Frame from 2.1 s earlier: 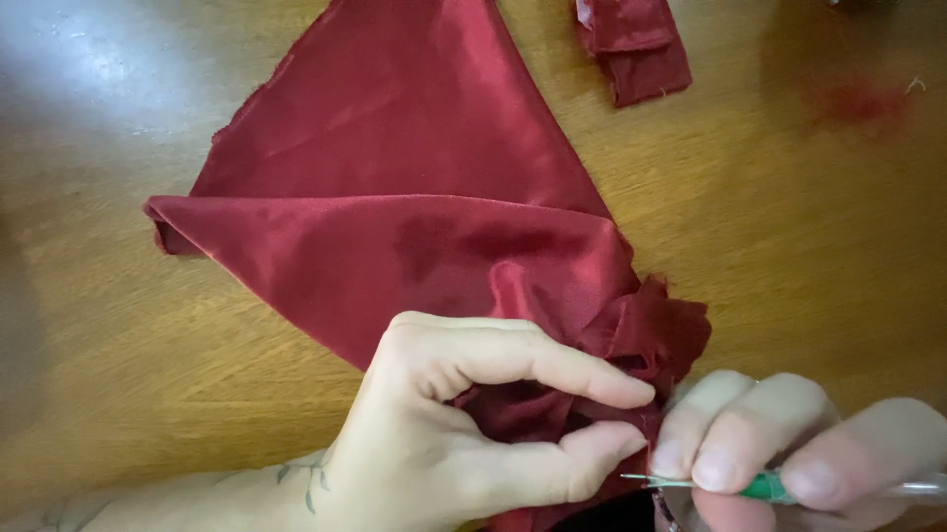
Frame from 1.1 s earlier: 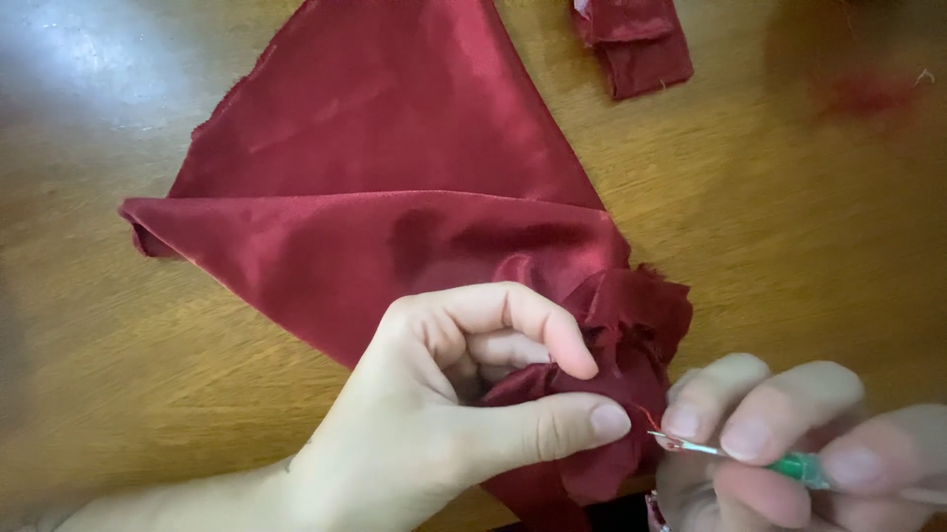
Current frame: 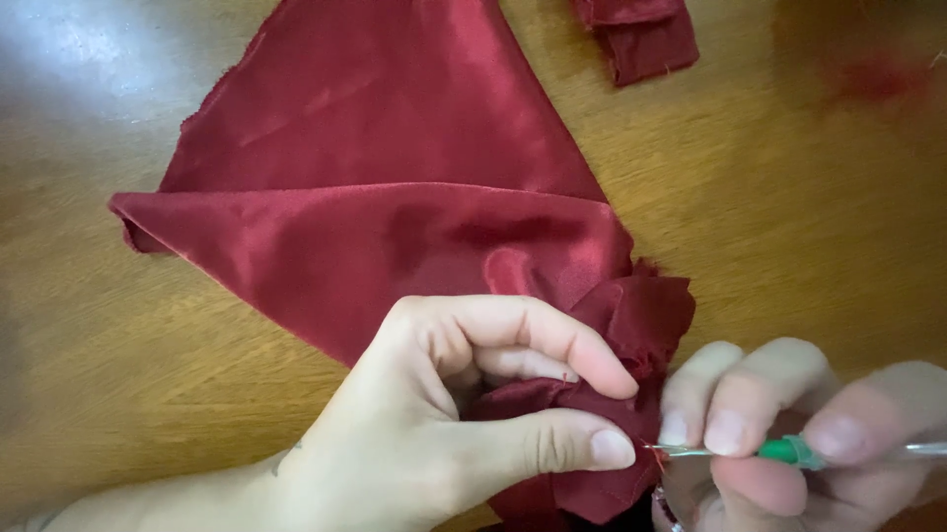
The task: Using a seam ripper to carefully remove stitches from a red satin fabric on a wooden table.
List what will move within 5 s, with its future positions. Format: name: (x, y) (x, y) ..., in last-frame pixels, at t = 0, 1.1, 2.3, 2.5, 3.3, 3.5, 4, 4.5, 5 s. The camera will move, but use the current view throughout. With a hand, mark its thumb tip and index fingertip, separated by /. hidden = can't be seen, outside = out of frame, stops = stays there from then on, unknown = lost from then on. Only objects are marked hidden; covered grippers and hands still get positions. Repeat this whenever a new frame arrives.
green and clear seam ripper: (792, 451) (793, 447) (783, 442) (775, 437) (797, 459) (795, 461) (778, 436) (750, 415) (808, 468)
left hand: (620, 452)/(629, 395) (621, 454)/(636, 398) (624, 464)/(639, 406) (627, 470)/(636, 409) (626, 468)/(635, 408) (626, 463)/(637, 407) (626, 468)/(640, 410) (621, 470)/(640, 410) (619, 459)/(631, 396)
right hand: (747, 470)/(833, 449) (774, 485)/(839, 449) (756, 477)/(824, 437) (750, 468)/(802, 424) (767, 479)/(840, 457) (763, 487)/(839, 459) (740, 464)/(807, 428) (750, 459)/(755, 399) (798, 502)/(848, 465)

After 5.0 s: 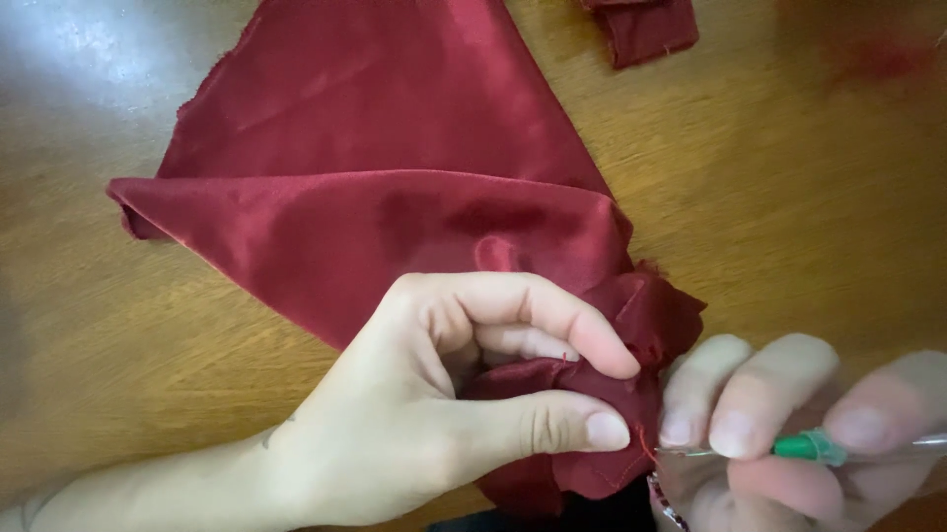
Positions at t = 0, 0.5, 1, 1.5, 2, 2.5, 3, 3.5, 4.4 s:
green and clear seam ripper: (806, 446) (798, 455) (793, 459) (778, 440) (759, 420) (797, 403) (807, 447) (798, 456) (777, 460)
left hand: (616, 436)/(628, 374) (620, 435)/(635, 380) (617, 432)/(635, 380) (613, 429)/(634, 380) (624, 437)/(642, 386) (603, 375)/(612, 320) (612, 409)/(586, 349) (613, 405)/(539, 368) (610, 399)/(502, 360)
right hand: (797, 479)/(848, 443) (766, 469)/(844, 454) (751, 465)/(836, 462) (749, 466)/(817, 429) (732, 440)/(779, 407) (813, 445)/(818, 394) (790, 461)/(837, 442) (772, 462)/(830, 459) (736, 464)/(811, 456)

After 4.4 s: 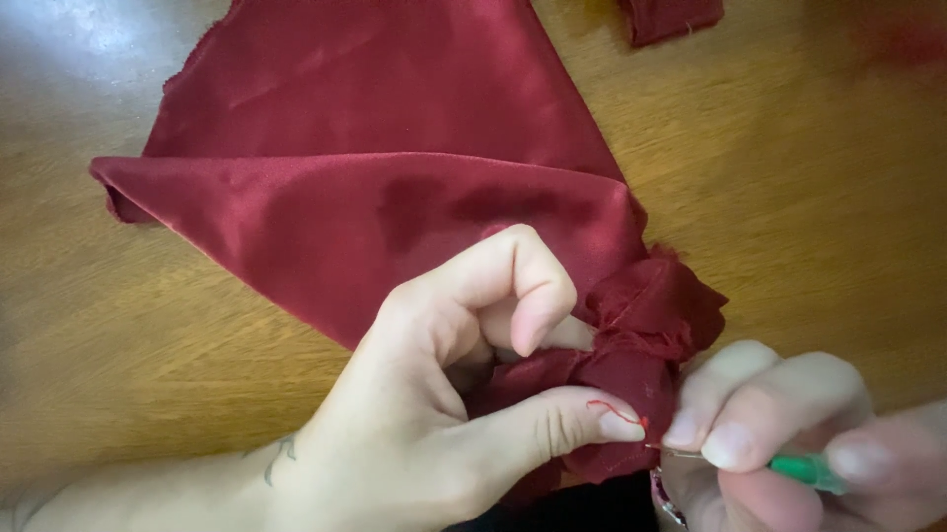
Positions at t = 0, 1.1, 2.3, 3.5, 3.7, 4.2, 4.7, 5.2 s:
large red satin fabric: (434, 195) (422, 210) (419, 195) (456, 217) (470, 215) (448, 240) (452, 229) (453, 249)
green and clear seam ripper: (803, 470) (785, 458) (697, 367) outside outside (946, 393) outside outside
left hand: (633, 407)/(517, 364) (595, 345)/(479, 370) (590, 378)/(630, 302) (663, 413)/(653, 351) (705, 438)/(709, 352) (755, 374)/(723, 292) (757, 359)/(712, 278) (737, 361)/(728, 312)
right hand: (757, 471)/(843, 468) (751, 474)/(823, 448) (601, 344)/(618, 337) outside outside (779, 357)/(754, 329) outside outside/(892, 129)

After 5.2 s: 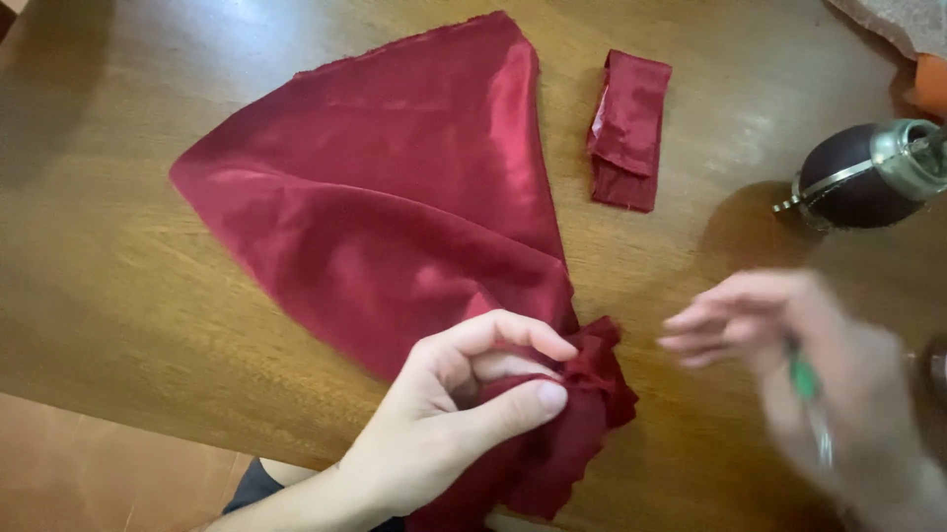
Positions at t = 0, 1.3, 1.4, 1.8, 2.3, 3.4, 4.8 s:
large red satin fabric: (422, 236) (471, 274) (471, 275) (461, 284) (462, 279) (459, 282) (438, 279)
green and clear seam ripper: (805, 381) (748, 462) (734, 440) (704, 410) (692, 421) (728, 452) (689, 458)
left hand: (559, 393)/(568, 364) (640, 506)/(626, 500) (631, 516)/(620, 494) (625, 519)/(619, 426) (592, 439)/(601, 378) (600, 510)/(567, 490) (562, 464)/(573, 431)
right hand: (736, 326)/(706, 308) (675, 424)/(644, 424) (666, 402)/(640, 402) (643, 369)/(634, 379) (672, 490)/(586, 394) (622, 428)/(643, 444) (666, 496)/(696, 437)

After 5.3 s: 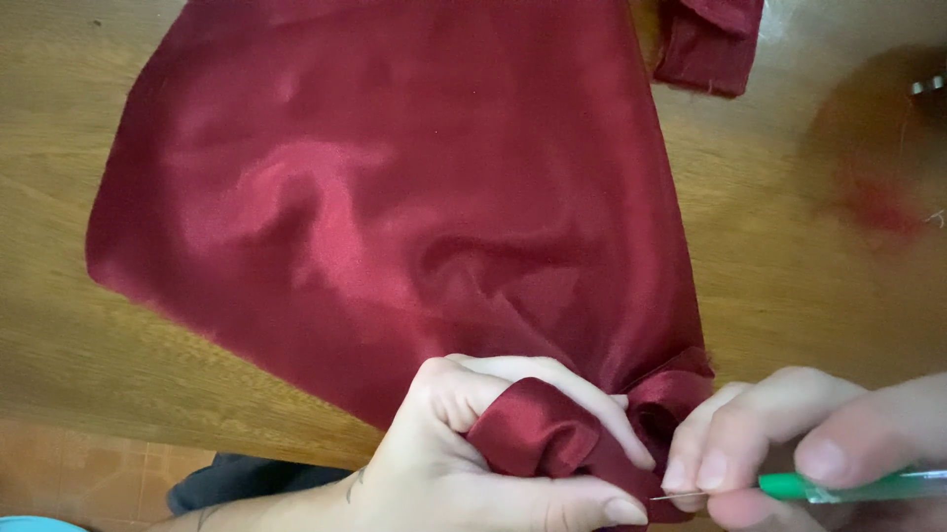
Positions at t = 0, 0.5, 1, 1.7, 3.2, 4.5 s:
green and clear seam ripper: (802, 486) (779, 441) (737, 402) (788, 410) (717, 390) (685, 410)
left hand: (631, 521)/(641, 457) (633, 523)/(640, 474) (631, 520)/(633, 483) (639, 509)/(633, 449) (641, 510)/(641, 458) (658, 531)/(662, 499)
right hand: (740, 520)/(820, 465) (700, 483)/(768, 425) (690, 460)/(715, 411) (736, 455)/(838, 343) (692, 451)/(727, 343) (685, 464)/(666, 369)

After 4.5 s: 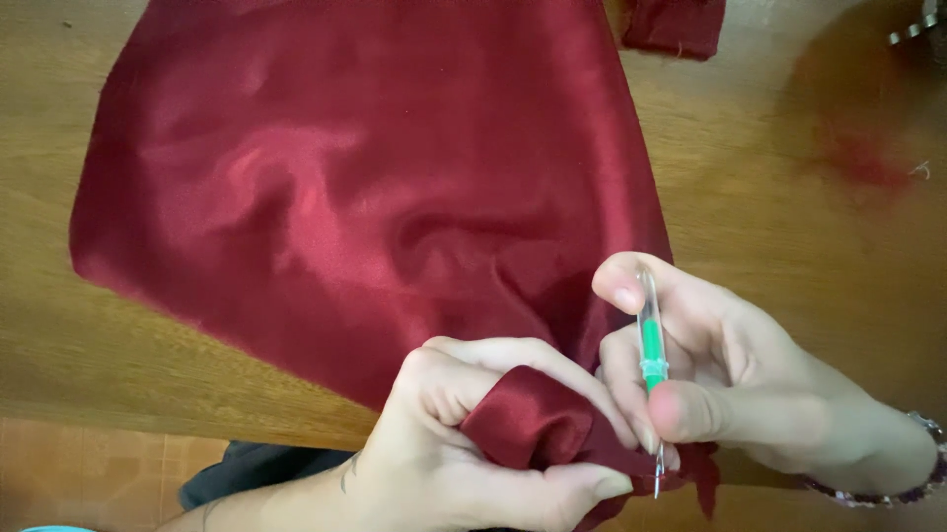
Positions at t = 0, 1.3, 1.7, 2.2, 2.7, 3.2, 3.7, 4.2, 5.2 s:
large red satin fabric: (397, 199) (389, 191) (391, 194) (391, 194) (400, 188) (411, 189) (414, 187) (465, 169) (415, 166)
green and clear seam ripper: (654, 369) (757, 406) (741, 405) (704, 373) (902, 335) (700, 488) (882, 376) outside (821, 315)
left hand: (623, 483)/(627, 452) (601, 475)/(607, 419) (605, 475)/(607, 423) (606, 481)/(611, 431) (615, 457)/(599, 399) (643, 448)/(620, 424) (611, 442)/(606, 399) (614, 406)/(620, 385) (592, 408)/(610, 364)
right hand: (649, 418)/(639, 332) (712, 449)/(826, 358) (706, 460)/(806, 359) (682, 433)/(722, 324) (828, 369)/(813, 358) (661, 455)/(639, 427) (829, 375)/(804, 381) (915, 163)/(888, 149) (592, 426)/(622, 389)

